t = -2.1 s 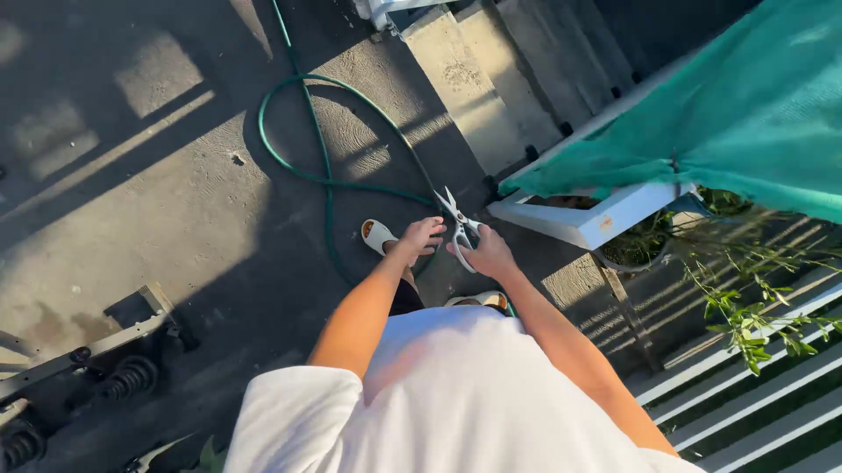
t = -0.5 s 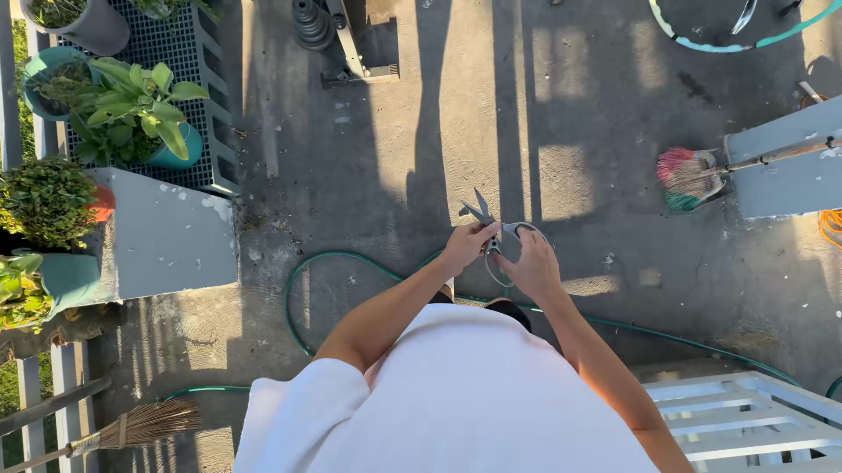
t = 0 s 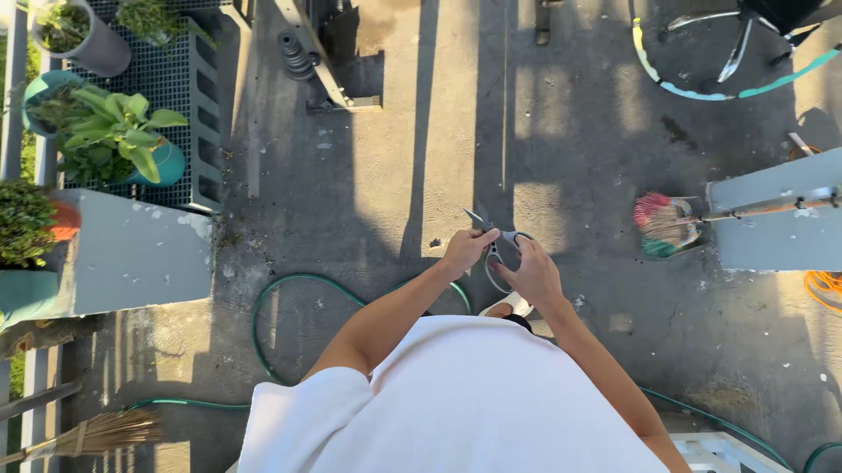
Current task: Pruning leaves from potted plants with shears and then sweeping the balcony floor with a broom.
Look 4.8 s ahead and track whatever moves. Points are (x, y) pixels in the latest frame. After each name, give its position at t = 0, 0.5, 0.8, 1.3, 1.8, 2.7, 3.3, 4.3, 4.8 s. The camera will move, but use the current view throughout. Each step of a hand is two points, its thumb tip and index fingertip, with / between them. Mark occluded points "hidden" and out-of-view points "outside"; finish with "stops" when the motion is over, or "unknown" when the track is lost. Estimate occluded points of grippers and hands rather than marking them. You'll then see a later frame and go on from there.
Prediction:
gray-handled shears: (497, 239) (731, 225) (829, 205) outside outside outside outside hidden hidden
wooden-handled broom with pink and green bristles: (750, 210) (750, 210) (750, 210) (750, 210) (750, 210) outside outside (672, 369) (542, 413)
left hand: (496, 231)/(496, 244) (702, 220)/(689, 235) (792, 205)/(773, 218) outside outside outside outside (667, 330)/(645, 336) (546, 365)/(529, 370)
right hand: (492, 267)/(517, 239) (695, 252)/(725, 238) (776, 228)/(799, 226) outside outside outside outside (819, 375)/(811, 371) (667, 441)/(653, 433)

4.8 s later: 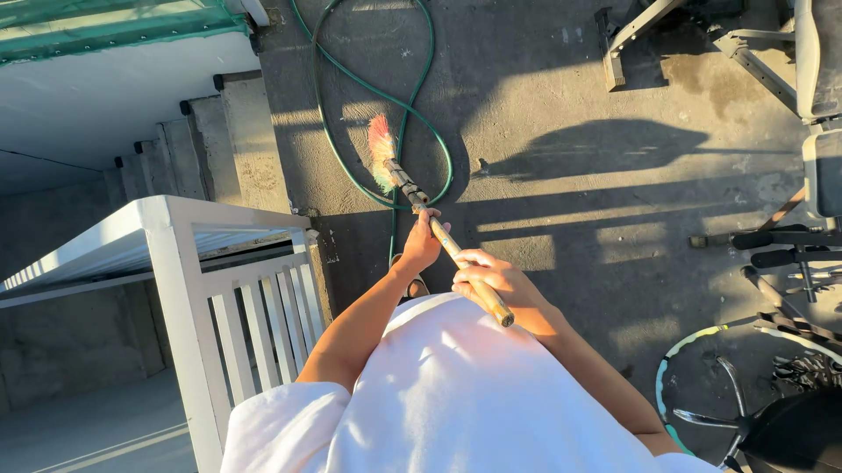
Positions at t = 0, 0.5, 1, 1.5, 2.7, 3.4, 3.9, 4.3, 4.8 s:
wooden-handled broom with pink and green bristles: (422, 209) (411, 111) outside outside outside outside outside outside outside
left hand: (448, 229)/(437, 216) (435, 86)/(420, 79) outside outside outside outside outside outside outside
right hand: (456, 294)/(458, 283) (435, 88)/(435, 83) outside outside outside outside outside outside outside

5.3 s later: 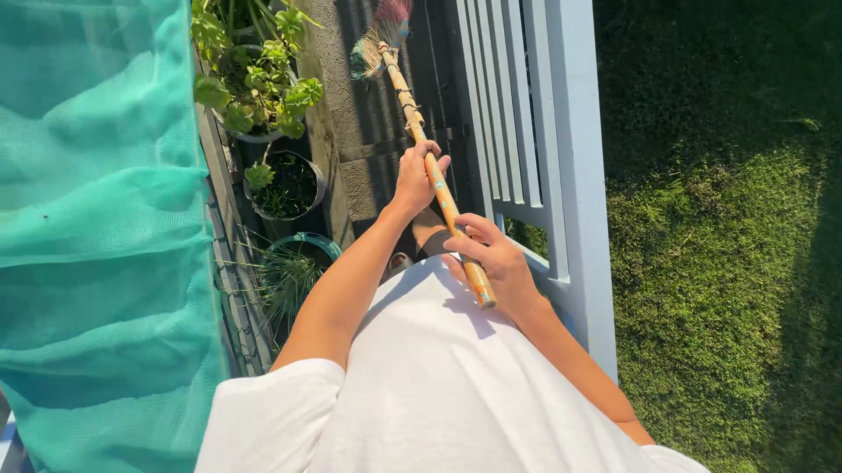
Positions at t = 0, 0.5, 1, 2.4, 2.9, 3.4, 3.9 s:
wooden-handled broom with pink and green bristles: (421, 139) outside outside outside outside outside outside
left hand: (447, 158)/(436, 148) outside outside outside outside outside outside
right hand: (445, 259)/(449, 245) outside outside outside outside outside outside

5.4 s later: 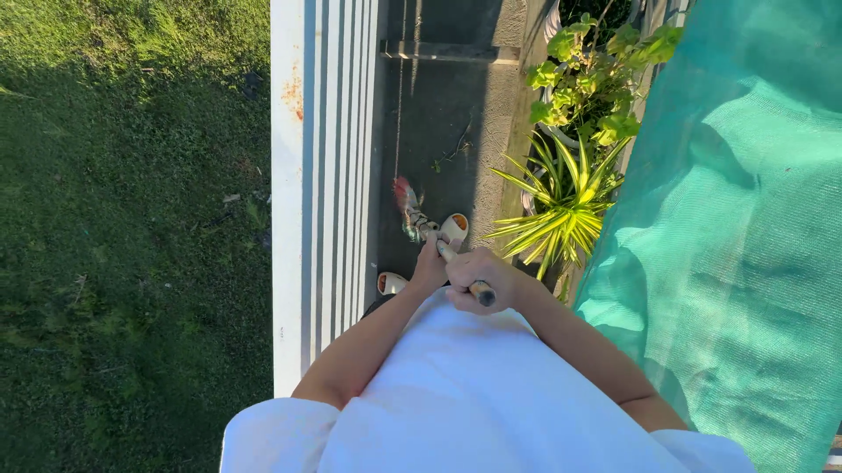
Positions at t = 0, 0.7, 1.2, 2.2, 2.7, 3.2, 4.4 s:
wooden-handled broom with pink and green bristles: (435, 238) (477, 211) (462, 203) (445, 158) (435, 189) (424, 142) (461, 14)
left hand: (460, 242)/(447, 242) (482, 234)/(474, 228) (464, 235)/(457, 226) (459, 185)/(448, 180) (453, 209)/(444, 196) (460, 157)/(448, 147) (481, 70)/(467, 69)
right hand: (452, 296)/(473, 292) (424, 263)/(444, 274) (406, 272)/(422, 286) (412, 227)/(427, 242) (419, 231)/(437, 239) (473, 108)/(475, 140) (475, 63)/(496, 50)

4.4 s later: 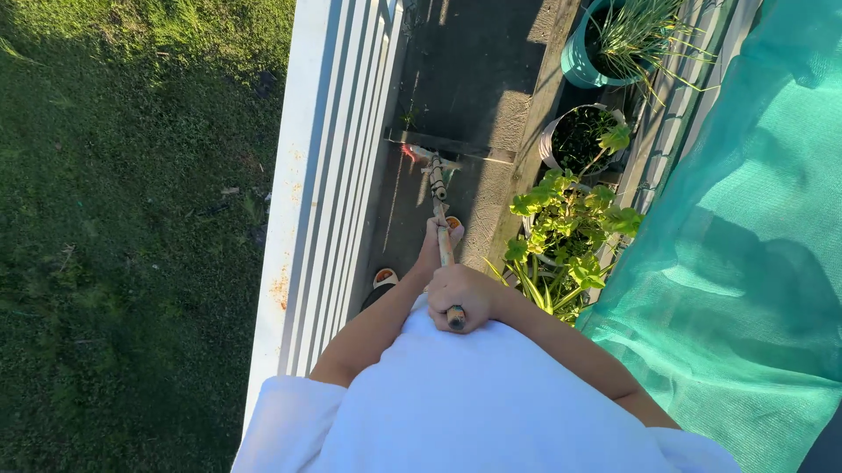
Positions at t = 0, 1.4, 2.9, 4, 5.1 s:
wooden-handled broom with pink and green bristles: (441, 214) (413, 295) (413, 310) (417, 283) (442, 281)
left hand: (460, 232)/(448, 226) (411, 348)/(422, 328) (411, 354)/(414, 330) (453, 277)/(449, 266) (455, 296)/(462, 282)
right hand: (434, 317)/(451, 315) (402, 397)/(414, 375) (404, 374)/(414, 358) (448, 331)/(453, 330) (462, 353)/(464, 349)

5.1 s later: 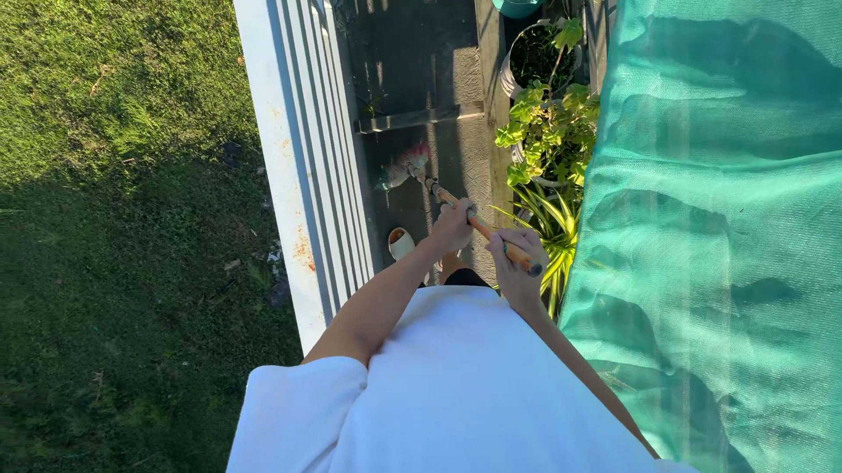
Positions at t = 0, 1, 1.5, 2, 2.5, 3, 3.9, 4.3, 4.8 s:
wooden-handled broom with pink and green bristles: (451, 201) (455, 202) (446, 184) (425, 115) outside outside outside outside outside
left hand: (471, 226)/(472, 210) (482, 220)/(480, 207) (469, 203)/(470, 189) (478, 142)/(462, 130) (442, 23)/(426, 15) outside outside outside outside
right hand: (493, 238)/(494, 236) (492, 232)/(493, 232) (491, 219)/(489, 221) (485, 150)/(490, 153) outside outside outside outside outside

